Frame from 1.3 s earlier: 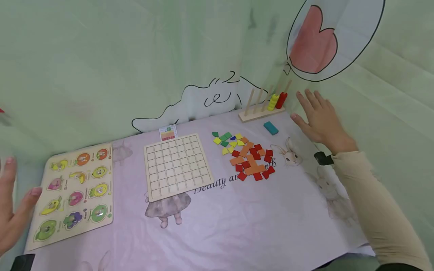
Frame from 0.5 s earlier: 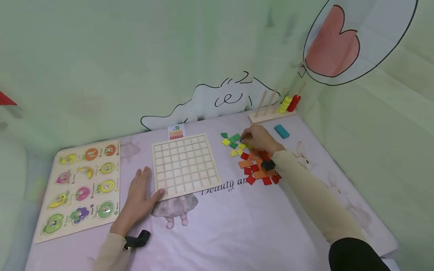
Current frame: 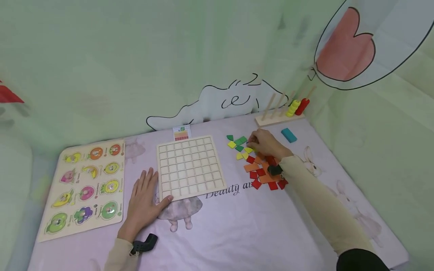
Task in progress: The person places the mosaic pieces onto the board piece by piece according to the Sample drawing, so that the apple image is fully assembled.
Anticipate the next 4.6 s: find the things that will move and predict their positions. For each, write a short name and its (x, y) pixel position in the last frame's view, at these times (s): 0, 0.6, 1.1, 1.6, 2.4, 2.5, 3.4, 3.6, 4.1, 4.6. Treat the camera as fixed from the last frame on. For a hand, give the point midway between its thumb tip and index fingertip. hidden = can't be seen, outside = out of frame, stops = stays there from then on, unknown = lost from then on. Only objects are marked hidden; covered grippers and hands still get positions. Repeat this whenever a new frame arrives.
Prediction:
blue half-round mosaic piece: hidden hidden (183, 144) (179, 150) (176, 150) (176, 150) (177, 152) stops
right hand: (258, 144) (227, 135) (194, 145) (187, 151) (189, 152) (189, 152) (188, 151) (191, 146) (233, 129) (236, 136)

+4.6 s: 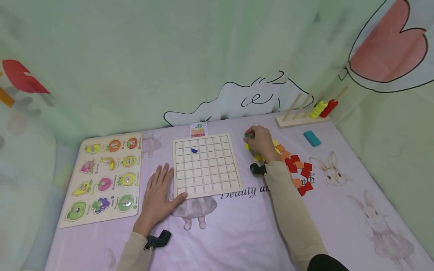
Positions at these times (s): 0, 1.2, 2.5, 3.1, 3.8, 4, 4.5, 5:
green square mosaic piece: (257, 143) (257, 143) (257, 143) (257, 143) (254, 142) (249, 140) (219, 130) (208, 139)
right hand: (255, 136) (213, 141) (234, 129) (268, 143) (266, 142) (262, 138) (229, 129) (219, 139)

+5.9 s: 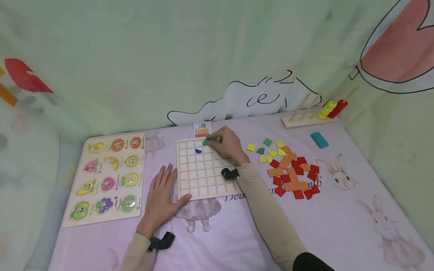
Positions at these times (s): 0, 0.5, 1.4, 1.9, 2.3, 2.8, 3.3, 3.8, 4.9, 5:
green quarter-circle mosaic piece: (260, 151) (260, 151) (260, 151) (260, 151) (262, 141) (228, 140) (214, 146) stops
right hand: (218, 140) (234, 129) (274, 144) (270, 152) (269, 143) (239, 140) (226, 145) (227, 145) (272, 130) (275, 135)

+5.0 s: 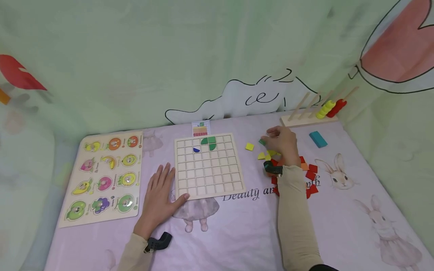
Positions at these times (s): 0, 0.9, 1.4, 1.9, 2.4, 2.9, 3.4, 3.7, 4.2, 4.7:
green square mosaic piece: (262, 142) (240, 129) (213, 139) (207, 146) stops
right hand: (274, 135) (249, 129) (223, 139) (216, 147) (219, 147) (216, 147) (219, 144) (239, 138) (269, 156) (268, 153)

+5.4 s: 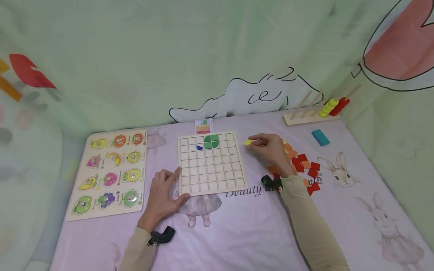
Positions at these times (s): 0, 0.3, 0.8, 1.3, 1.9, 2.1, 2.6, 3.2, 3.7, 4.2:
yellow square mosaic piece: (248, 142) (238, 143) (203, 150) (183, 155) stops
yellow square mosaic piece: (252, 145) (252, 145) (252, 145) (252, 145) (252, 145) (252, 145) (252, 145) (251, 145) (253, 145) (242, 138)
right hand: (258, 143) (248, 144) (213, 151) (195, 155) (197, 155) (196, 156) (199, 150) (260, 142) (262, 146) (248, 137)

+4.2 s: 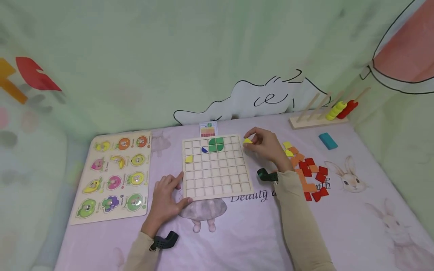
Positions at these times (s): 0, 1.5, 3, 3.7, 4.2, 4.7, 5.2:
yellow square mosaic piece: (248, 141) (199, 157) stops
yellow square mosaic piece: (280, 154) (280, 154) (280, 154) (280, 155) (280, 156) (269, 136) (214, 153)
right hand: (254, 140) (210, 157) (289, 150) (288, 155) (292, 157) (277, 138) (224, 154)

